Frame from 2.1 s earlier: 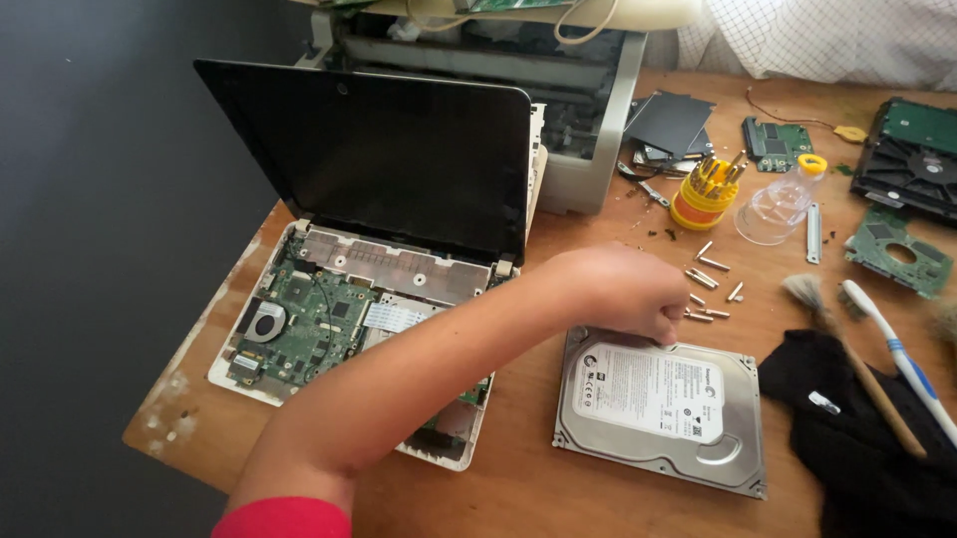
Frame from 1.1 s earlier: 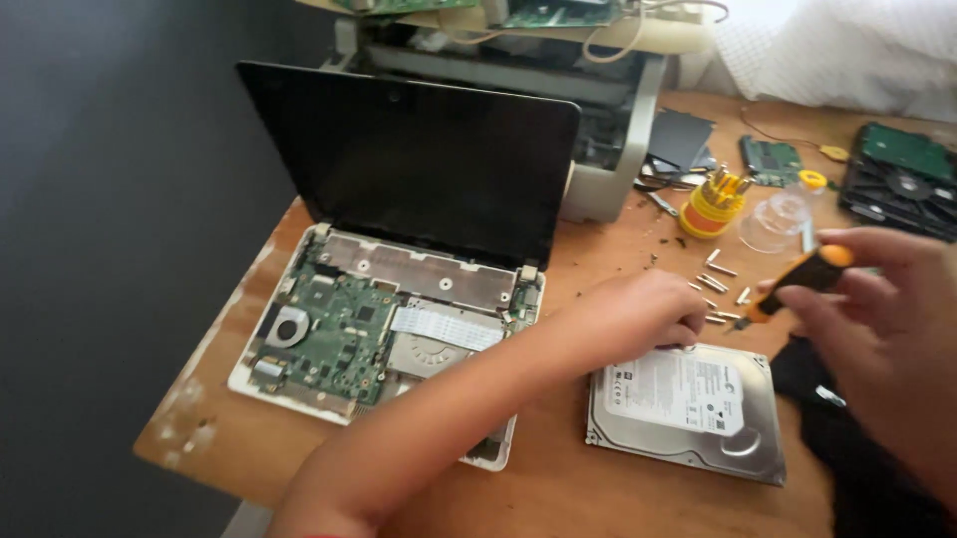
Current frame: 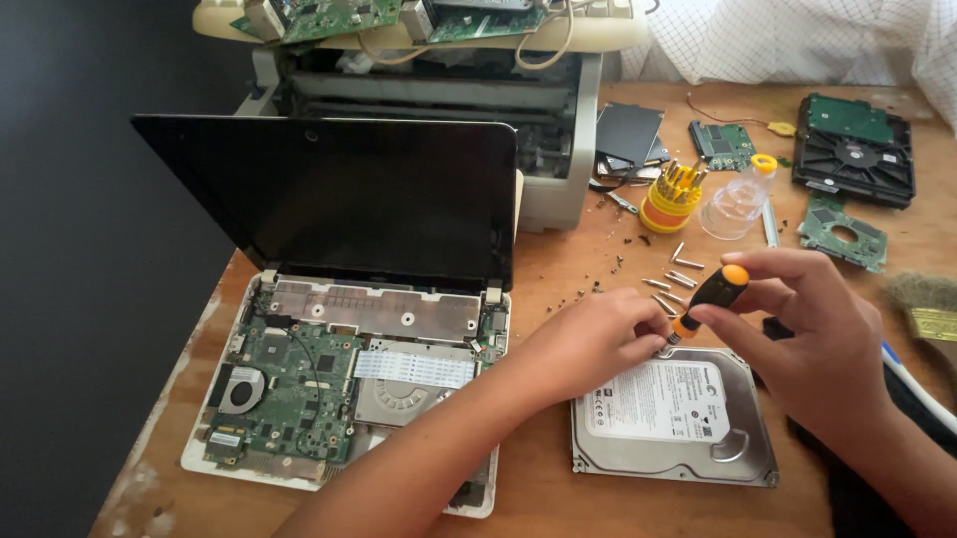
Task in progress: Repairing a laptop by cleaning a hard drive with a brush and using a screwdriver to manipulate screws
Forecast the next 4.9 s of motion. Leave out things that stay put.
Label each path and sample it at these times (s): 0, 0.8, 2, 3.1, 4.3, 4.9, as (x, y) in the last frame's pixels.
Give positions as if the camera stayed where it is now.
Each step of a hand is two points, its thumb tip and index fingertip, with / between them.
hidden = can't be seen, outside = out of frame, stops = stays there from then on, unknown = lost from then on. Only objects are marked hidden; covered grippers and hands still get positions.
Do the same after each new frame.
left hand: (660, 343)/(660, 341) (662, 341)/(662, 339) (657, 340)/(658, 341) (706, 348)/(689, 298) (699, 333)/(688, 255) (692, 334)/(680, 252)
right hand: (700, 323)/(739, 271) (700, 319)/(748, 267) (702, 313)/(762, 267) (689, 290)/(727, 277) (697, 297)/(708, 275) (682, 300)/(689, 267)

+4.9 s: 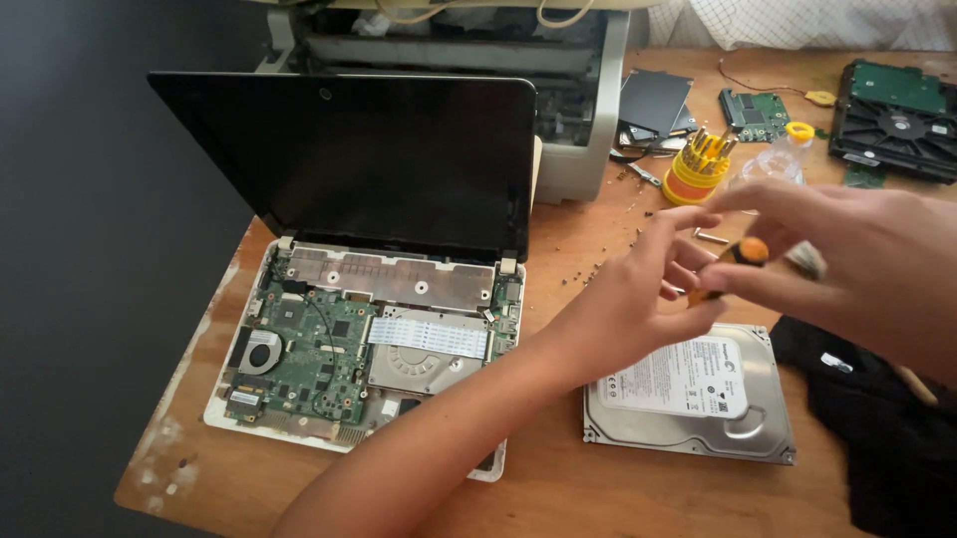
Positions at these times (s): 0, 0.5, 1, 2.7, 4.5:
left hand: (721, 312)/(712, 226) (720, 310)/(710, 219) (708, 304)/(706, 218) (626, 432)/(634, 428) unknown
right hand: (711, 277)/(720, 243) (717, 275)/(768, 250) (712, 270)/(773, 244) (719, 294)/(717, 221) (786, 272)/(733, 227)

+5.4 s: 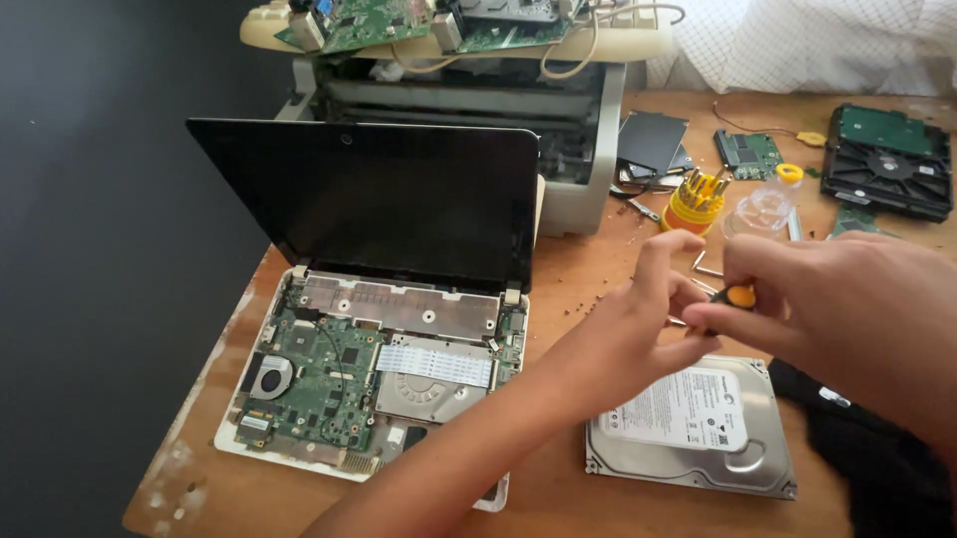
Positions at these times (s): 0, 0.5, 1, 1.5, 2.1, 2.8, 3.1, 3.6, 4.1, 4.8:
black and orange screwdriver: (727, 306) (736, 317) (740, 211) (661, 298) (748, 314) (794, 329) (774, 348) (785, 330) (755, 372) (766, 355)
left hand: (717, 339)/(700, 252) (650, 450)/(671, 408) (681, 481)/(695, 458) (668, 481)/(691, 458) (660, 482)/(678, 468) (652, 482)/(683, 469) (654, 487)/(682, 469) (654, 535)/(683, 472) (649, 490)/(680, 474) (653, 496)/(692, 481)
right hand: (702, 320)/(747, 297) (709, 343)/(692, 345) (706, 261)/(704, 267) (650, 315)/(648, 292) (710, 348)/(735, 366) (769, 368)/(782, 384) (766, 376)/(785, 371) (768, 371)/(776, 378) (780, 395)/(792, 383) (766, 385)/(790, 369)

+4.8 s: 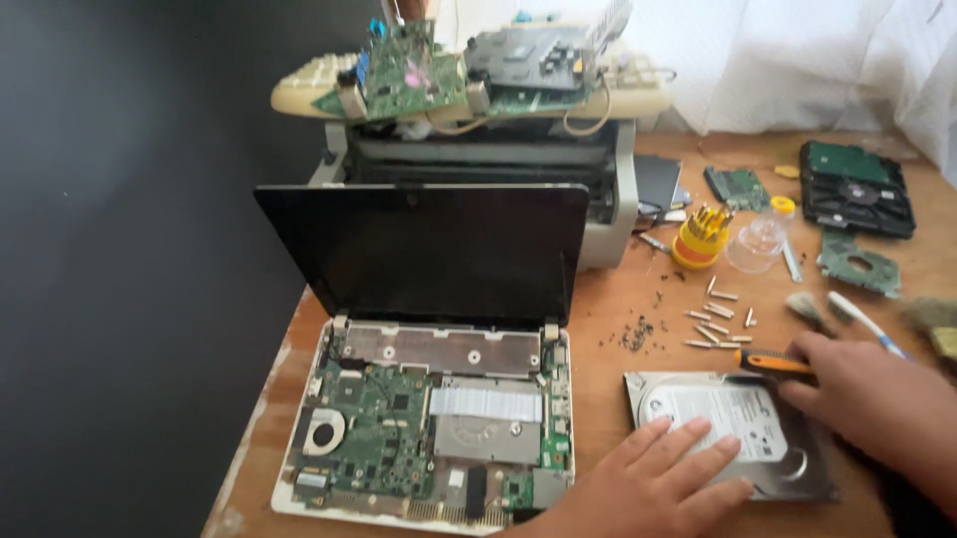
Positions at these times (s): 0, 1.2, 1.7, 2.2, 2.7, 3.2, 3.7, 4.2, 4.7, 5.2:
black and orange screwdriver: (778, 363) (776, 364) (780, 365) (791, 363) (709, 323) (656, 306) (642, 309) (770, 344) (740, 342) (753, 340)
silver hard drive with white label: (727, 435) (727, 435) (727, 435) (727, 435) (727, 435) (727, 435) (700, 432) (677, 433) stops
left hand: (708, 506)/(743, 486) (710, 490)/(734, 474) (731, 483)/(749, 458) (714, 484)/(743, 469) (707, 497)/(736, 482) (711, 500)/(742, 481) (702, 491)/(710, 486) (688, 479)/(690, 485) stops
right hand: (783, 391)/(801, 374) (782, 391)/(795, 376) (780, 392)/(791, 384) (785, 388)/(788, 381) (712, 348)/(715, 334) (656, 322)/(661, 309) (650, 327)/(650, 313) (751, 370)/(765, 372) (746, 371)/(749, 362) (732, 368)/(726, 376)

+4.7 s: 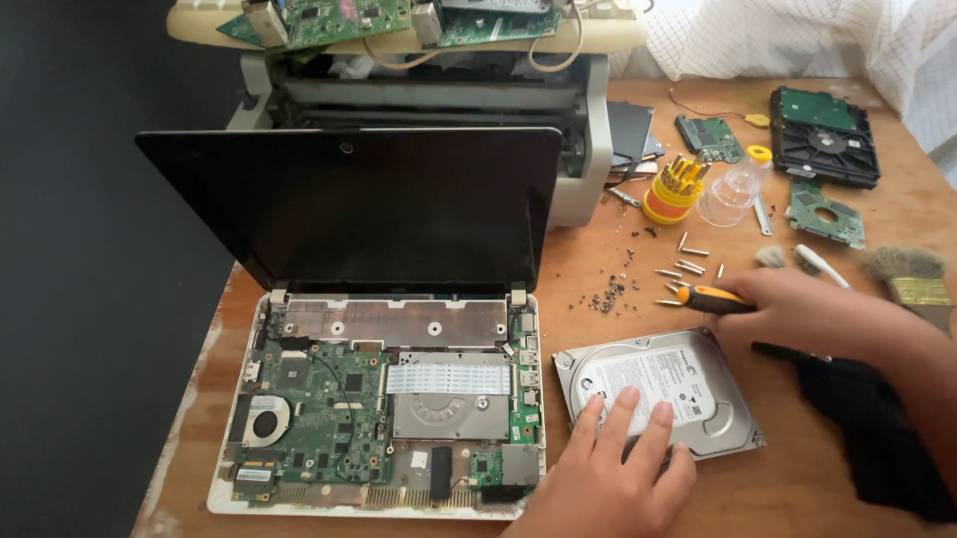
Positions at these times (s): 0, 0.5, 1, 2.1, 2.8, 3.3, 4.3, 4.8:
black and orange screwdriver: (716, 300) (730, 299) (733, 314) (733, 311) (731, 297) stops
right hand: (722, 330)/(723, 320) (709, 327)/(701, 336) (712, 337)/(716, 342) (711, 336)/(719, 341) (705, 331)/(715, 340) (707, 329)/(716, 341) (707, 334)/(712, 342) (712, 331)/(706, 336)

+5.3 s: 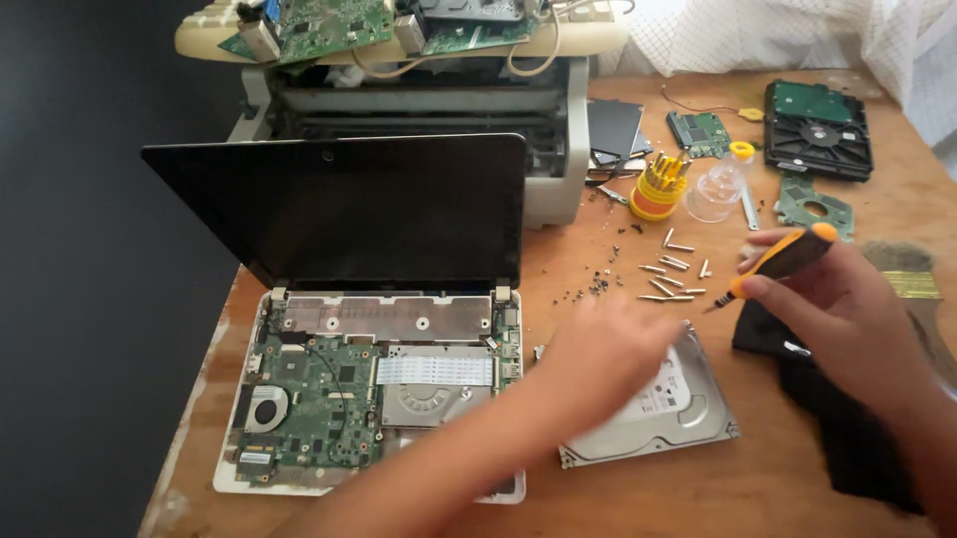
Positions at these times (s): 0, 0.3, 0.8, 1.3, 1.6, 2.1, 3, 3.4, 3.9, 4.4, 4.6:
black and orange screwdriver: (781, 262) (786, 269) (768, 275) (767, 278) (762, 284) (720, 284) (732, 284) (730, 276) (733, 291) (739, 283) (734, 280)
left hand: (648, 352)/(662, 347) (677, 309)/(684, 308) (682, 318)/(685, 321) (684, 318)/(686, 319) (681, 323)/(683, 321) (697, 327)/(701, 295) (720, 322)/(708, 278) (711, 317)/(709, 271) (723, 330)/(711, 267) (713, 320)/(715, 256) (712, 316)/(708, 253)
right hand: (750, 287)/(753, 249) (753, 294)/(815, 233) (735, 303)/(795, 249) (729, 306)/(793, 252) (726, 310)/(789, 254) (750, 286)/(736, 250) (718, 292)/(751, 262) (723, 287)/(748, 260) (721, 294)/(754, 268) (738, 291)/(751, 266) (743, 305)/(731, 235)

